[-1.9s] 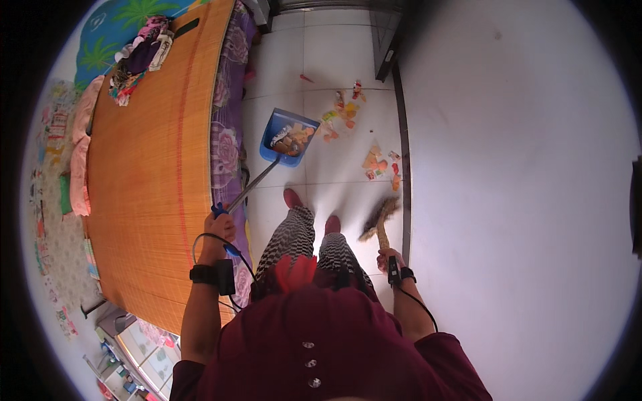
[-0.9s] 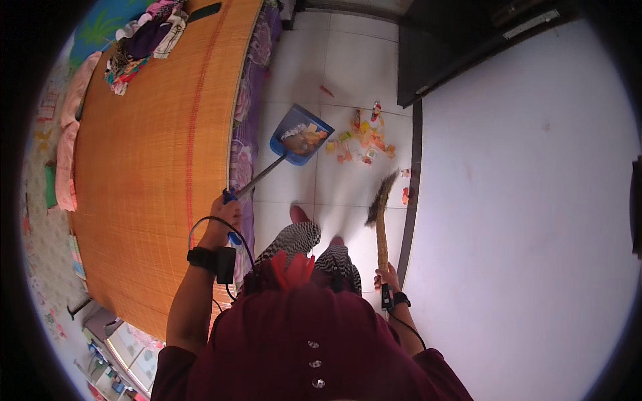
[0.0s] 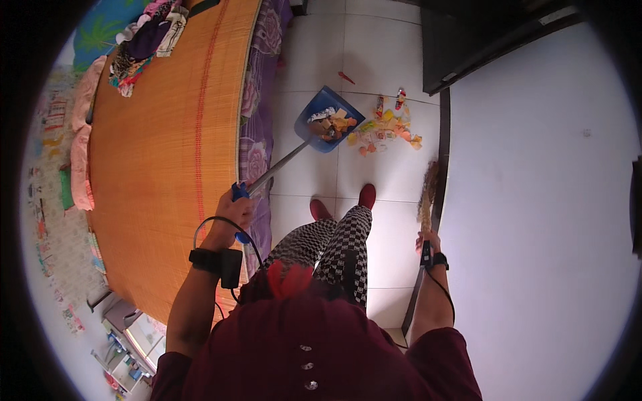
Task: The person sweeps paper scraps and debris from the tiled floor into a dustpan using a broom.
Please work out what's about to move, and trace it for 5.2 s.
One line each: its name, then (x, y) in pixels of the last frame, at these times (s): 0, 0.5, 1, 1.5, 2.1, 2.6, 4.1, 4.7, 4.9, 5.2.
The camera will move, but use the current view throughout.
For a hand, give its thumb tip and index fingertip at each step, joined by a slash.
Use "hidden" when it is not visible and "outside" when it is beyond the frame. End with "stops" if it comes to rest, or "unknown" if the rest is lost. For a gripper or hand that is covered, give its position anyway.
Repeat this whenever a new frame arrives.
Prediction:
blue long-handled dustpan: (327, 122) (322, 104) (319, 91) (324, 71) (290, 21) outside hidden hidden hidden hidden
straw broom: (426, 209) (400, 189) (396, 121) (423, 175) (377, 73) outside hidden hidden hidden outside
left hand: (250, 201)/(252, 185) (267, 209)/(264, 195) (281, 221)/(273, 203) (281, 165)/(275, 157) (256, 68)/(257, 69) (286, 12)/(284, 20) (254, 18)/(258, 25) stops
right hand: (422, 230)/(420, 234) (442, 247)/(438, 228) (440, 167)/(430, 149) (464, 192)/(456, 186) (422, 123)/(423, 119) outside (207, 17)/(206, 5) (204, 18)/(202, 6) (205, 9)/outside outside

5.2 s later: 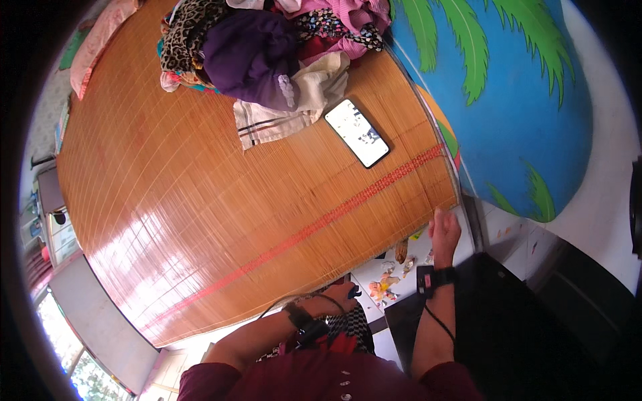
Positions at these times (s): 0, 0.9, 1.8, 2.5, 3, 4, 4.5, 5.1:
blue long-handled dustpan: hidden hidden (400, 240) (432, 268) (469, 304) (488, 338) (487, 332) (495, 336)
straw broom: (401, 250) (402, 255) (416, 251) (455, 276) (368, 354) (411, 330) (415, 325) (446, 306)
left hand: (356, 301)/(354, 291) (361, 301)/(358, 291) (360, 295)/(359, 283) (374, 304)/(380, 293) (423, 333)/(427, 321) (445, 368)/(450, 356) (424, 376)/(430, 363) (424, 381)/(432, 370)
right hand: (436, 211)/(435, 215) (413, 241)/(401, 242) (418, 261)/(409, 266) (432, 315)/(427, 312) (353, 376)/(351, 375) (392, 349)/(389, 350) (399, 363)/(403, 355) (415, 342)/(419, 335)

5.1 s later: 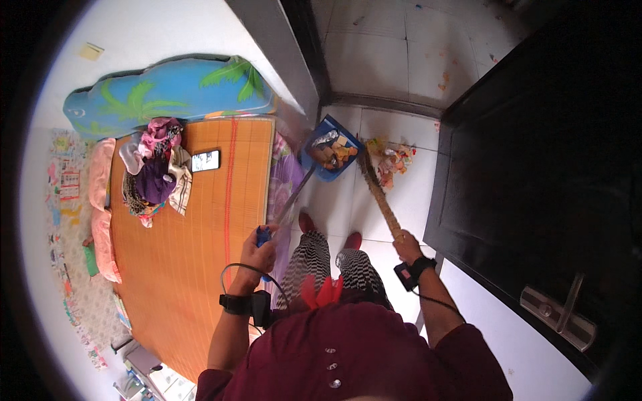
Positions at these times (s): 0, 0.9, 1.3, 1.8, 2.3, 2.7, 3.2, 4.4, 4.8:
blue long-handled dustpan: (330, 150) (370, 20) outside outside outside outside outside outside outside
straw broom: (375, 188) (358, 137) (405, 119) (434, 100) hidden hidden hidden (461, 43) (461, 43)
left hand: (275, 243)/(277, 229) (318, 80)/(322, 73) (354, 21)/(355, 18) outside outside outside outside outside outside
right hand: (394, 242)/(397, 234) (379, 170)/(380, 169) (430, 163)/(426, 164) (443, 121)/(436, 124) (458, 57)/(453, 59) (465, 36)/(460, 38) (468, 32)/(463, 33) (447, 33)/(445, 39) (433, 21)/(435, 34)

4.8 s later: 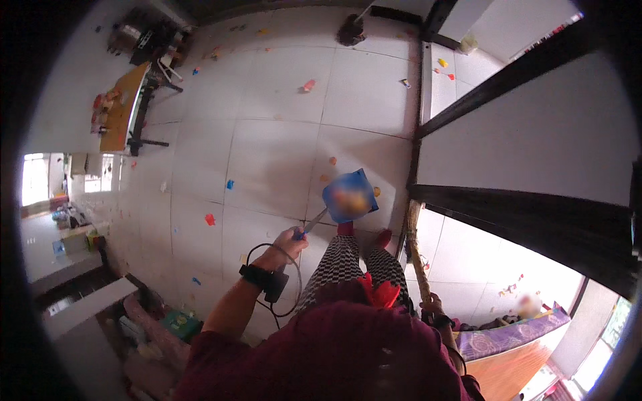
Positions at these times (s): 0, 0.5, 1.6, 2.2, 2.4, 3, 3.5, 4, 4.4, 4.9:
blue long-handled dustpan: (348, 198) (445, 235) (475, 244) (468, 249) (472, 245) (471, 253) (497, 265) (529, 282) (531, 271) (547, 269)
straw broom: (414, 248) (450, 276) (486, 264) (494, 250) (498, 263) (499, 261) (495, 278) (534, 295) (538, 287) (527, 288)
left hand: (309, 238)/(305, 234) (384, 263)/(380, 257) (426, 272)/(425, 267) (420, 277)/(419, 269) (421, 271)/(420, 261) (428, 278)/(427, 270) (461, 283)/(461, 276) (504, 290)/(505, 284) (517, 270)/(518, 264) (540, 273)/(538, 270)
right hand: (418, 304)/(425, 294) (430, 322)/(433, 317) (489, 292)/(487, 289) (490, 278)/(490, 275) (487, 294)/(487, 291) (485, 286)/(486, 283) (491, 305)/(490, 302) (509, 323)/(508, 320) (517, 314)/(515, 313) (515, 321)/(514, 317)

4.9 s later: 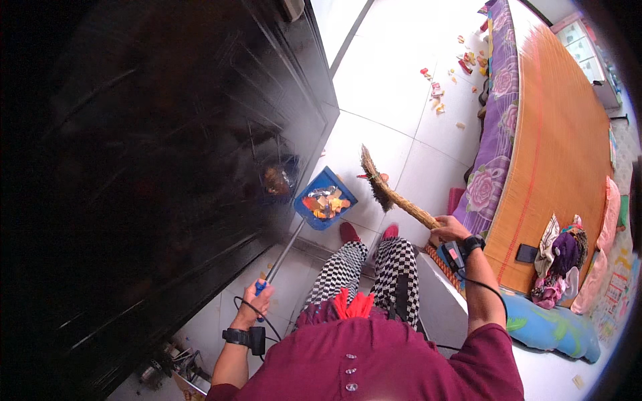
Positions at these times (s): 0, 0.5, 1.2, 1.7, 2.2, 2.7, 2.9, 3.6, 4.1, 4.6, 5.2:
blue long-handled dustpan: (324, 202) (343, 175) (354, 216) (352, 206) (372, 190) (409, 122) (424, 102) (439, 23) outside outside outside
straw broom: (388, 193) (400, 176) (366, 178) (377, 143) (400, 129) (450, 145) (463, 132) (487, 108) (465, 45) (472, 49) (459, 82)
left hand: (272, 288)/(266, 291) (283, 288)/(279, 294) (289, 318)/(284, 319) (296, 312)/(291, 315) (320, 294)/(312, 299) (366, 211)/(360, 229) (388, 179)/(382, 198) (417, 41)/(420, 56) (400, 5)/(405, 13) outside/(471, 8) (494, 40)/(491, 44)
right hand: (433, 233)/(432, 224) (439, 198)/(438, 194) (405, 164)/(407, 164) (422, 169)/(421, 165) (445, 145)/(443, 142) (492, 179)/(486, 173) (501, 160)/(497, 155) (498, 127)/(498, 129) (510, 73)/(504, 71) (508, 60)/(501, 58) (500, 80)/(492, 83)

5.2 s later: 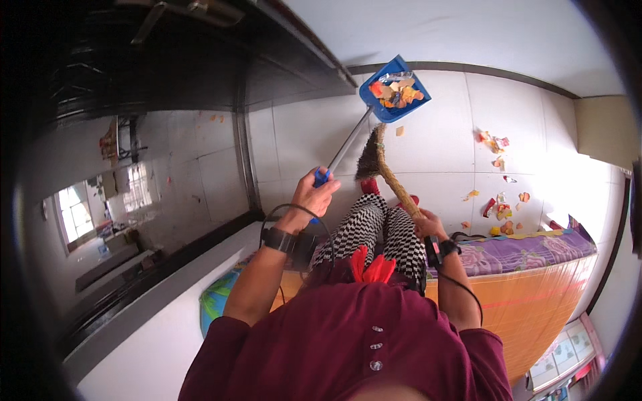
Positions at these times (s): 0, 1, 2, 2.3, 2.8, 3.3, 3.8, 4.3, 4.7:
blue long-handled dustpan: (393, 92) (320, 130) (497, 99) (547, 106) (590, 129) (594, 133) (595, 134) (602, 151) (601, 150)
straw broom: (384, 170) (386, 98) (533, 148) (546, 168) (563, 186) (513, 214) (550, 213) (565, 218) (559, 214)
left hand: (339, 184)/(329, 181) (267, 231)/(259, 230) (428, 143)/(422, 138) (503, 130)/(498, 128) (563, 114)/(559, 109) (571, 103)/(568, 97) (578, 113)/(575, 106) (587, 149)/(585, 145) (584, 164)/(583, 160)
right hand: (414, 217)/(415, 210) (421, 128)/(422, 125) (529, 194)/(532, 189) (540, 228)/(542, 221) (542, 236)/(546, 233) (504, 237)/(502, 237) (540, 230)/(538, 230) (551, 257)/(551, 252) (564, 252)/(561, 248)

